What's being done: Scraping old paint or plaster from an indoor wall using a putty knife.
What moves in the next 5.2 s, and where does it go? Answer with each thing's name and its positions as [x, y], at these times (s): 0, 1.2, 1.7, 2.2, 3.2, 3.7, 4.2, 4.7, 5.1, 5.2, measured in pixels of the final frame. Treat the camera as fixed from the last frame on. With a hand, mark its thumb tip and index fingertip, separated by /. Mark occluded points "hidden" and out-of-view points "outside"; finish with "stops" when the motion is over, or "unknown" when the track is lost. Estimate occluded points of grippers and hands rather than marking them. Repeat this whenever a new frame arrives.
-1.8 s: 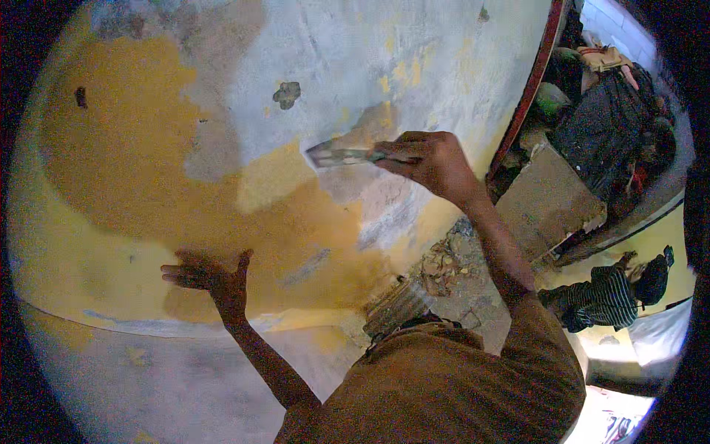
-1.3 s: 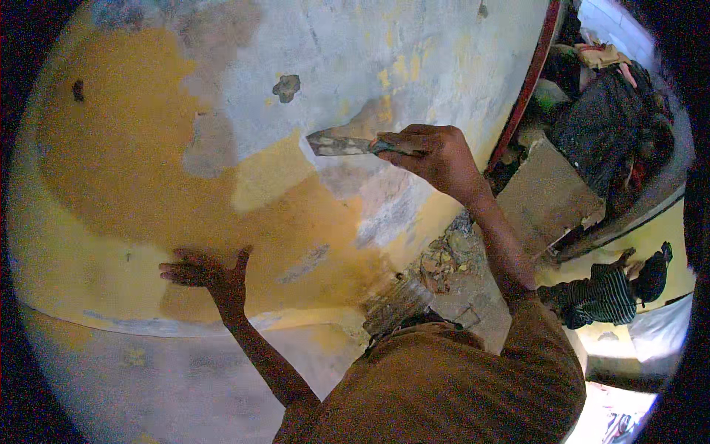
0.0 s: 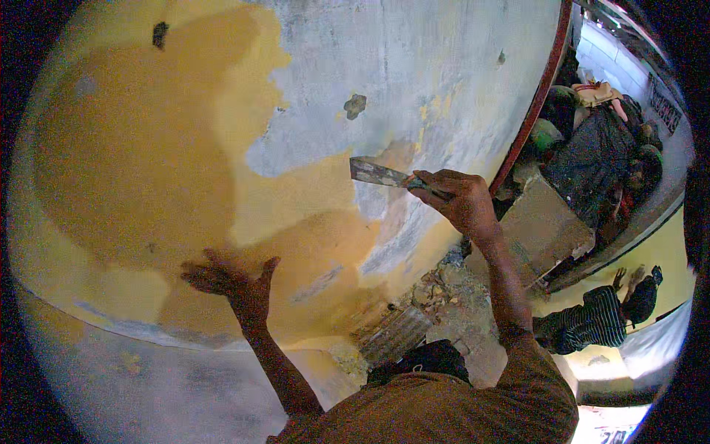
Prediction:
right hand: [419, 196]/[419, 175] [417, 194]/[417, 176] [418, 194]/[417, 174] [420, 193]/[420, 174] [419, 188]/[413, 171] [418, 182]/[412, 169] [414, 185]/[406, 171] [414, 191]/[408, 175] [417, 187]/[410, 175] [416, 182]/[411, 171]

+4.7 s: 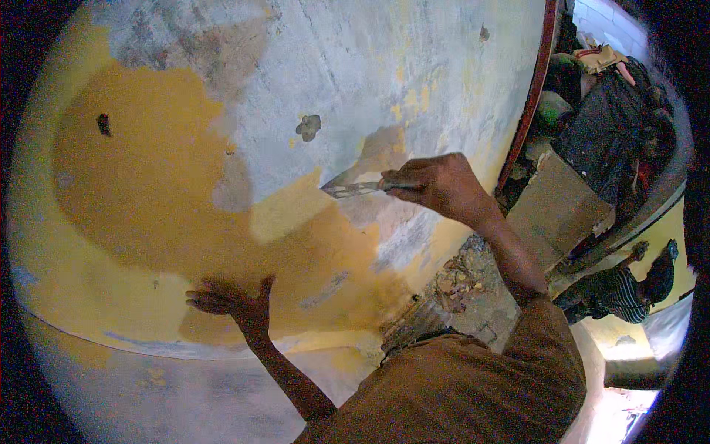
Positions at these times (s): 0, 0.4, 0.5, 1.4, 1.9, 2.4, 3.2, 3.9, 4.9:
metal putty knife: [369, 186] [371, 183] [367, 183] [367, 188] [367, 182] [378, 178] [341, 233] [385, 165] [316, 224]
right hand: [398, 196]/[390, 180] [398, 192]/[390, 180] [396, 188]/[390, 176] [399, 192]/[388, 177] [398, 187]/[391, 174] [393, 192]/[391, 178] [360, 229]/[356, 221] [410, 174]/[402, 159] [346, 228]/[336, 217]

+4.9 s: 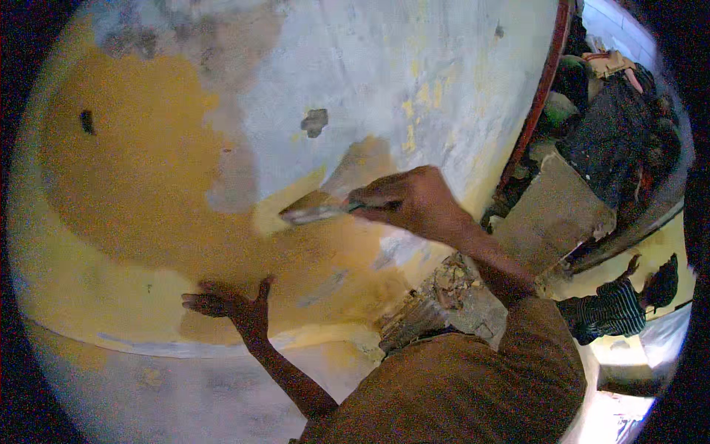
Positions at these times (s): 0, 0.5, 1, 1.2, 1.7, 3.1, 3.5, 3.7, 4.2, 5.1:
metal putty knife: [336, 208] [385, 170] [407, 166] [378, 184] [401, 171] [384, 182] [403, 164] [392, 170] [386, 167] [384, 144]
right hand: [368, 213]/[358, 201] [420, 180]/[414, 164] [429, 181]/[425, 162] [412, 193]/[406, 175] [432, 183]/[427, 166] [414, 192]/[412, 176] [429, 178]/[426, 162] [423, 180]/[418, 165] [418, 177]/[415, 160] [411, 164]/[406, 144]

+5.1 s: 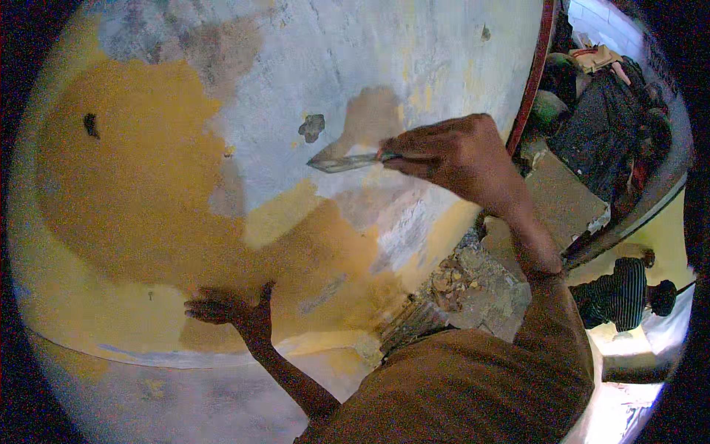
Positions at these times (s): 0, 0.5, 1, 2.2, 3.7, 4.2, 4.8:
metal putty knife: [368, 159] [362, 166] [361, 168] [353, 161] [324, 177] [316, 174] [308, 192]
left hand: [271, 283]/[203, 288] [278, 279]/[211, 281] [281, 286]/[215, 289] [279, 277]/[214, 280] [280, 283]/[222, 279] [278, 274]/[218, 274] [275, 286]/[224, 283]
right hand: [394, 175]/[389, 157] [392, 172]/[388, 159] [391, 180]/[383, 164] [394, 166]/[378, 154] [355, 209]/[350, 166] [345, 216]/[344, 172] [338, 230]/[335, 189]

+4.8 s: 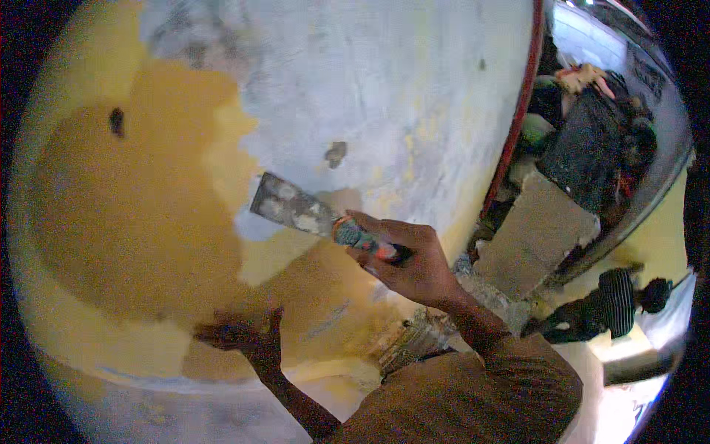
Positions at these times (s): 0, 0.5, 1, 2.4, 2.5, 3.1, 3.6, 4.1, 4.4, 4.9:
metal putty knife: [325, 220] [411, 235] [423, 256] [413, 241] [410, 244] [429, 279] [361, 321] [357, 331] [352, 328] [365, 328]
left hand: [277, 316]/[224, 312] [211, 312]/[187, 330] [265, 299]/[203, 300] [313, 306]/[248, 314] [313, 305]/[248, 312] [310, 302]/[254, 309] [327, 362]/[294, 350] [357, 408]/[347, 402] [355, 365]/[353, 362] [359, 356]/[358, 351]
right hand: [355, 258]/[352, 217] [429, 256]/[414, 251] [440, 268]/[433, 254] [440, 250]/[430, 238] [437, 251]/[427, 240] [438, 299]/[431, 294] [366, 335]/[363, 329] [363, 340]/[358, 341] [360, 338]/[355, 335] [376, 335]/[366, 332]

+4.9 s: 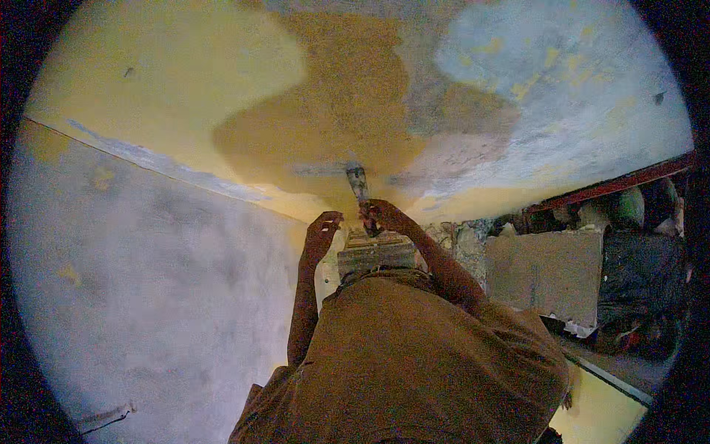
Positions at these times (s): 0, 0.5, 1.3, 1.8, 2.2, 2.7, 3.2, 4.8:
metal putty knife: [363, 199] [351, 194] [340, 193] [341, 198] [366, 201] [398, 188] [414, 218] [388, 239]
left hand: [337, 220]/[340, 215] [324, 223]/[327, 217] [323, 227]/[327, 222] [324, 226]/[327, 222] [323, 228]/[327, 224] [329, 224]/[333, 219] [325, 242]/[328, 240] [254, 134]/[237, 117]
right hand: [367, 213]/[361, 204] [351, 203]/[344, 204] [341, 200]/[336, 205] [338, 211]/[336, 206] [371, 216]/[368, 207] [405, 200]/[404, 193] [416, 230]/[418, 220] [395, 243]/[399, 230]

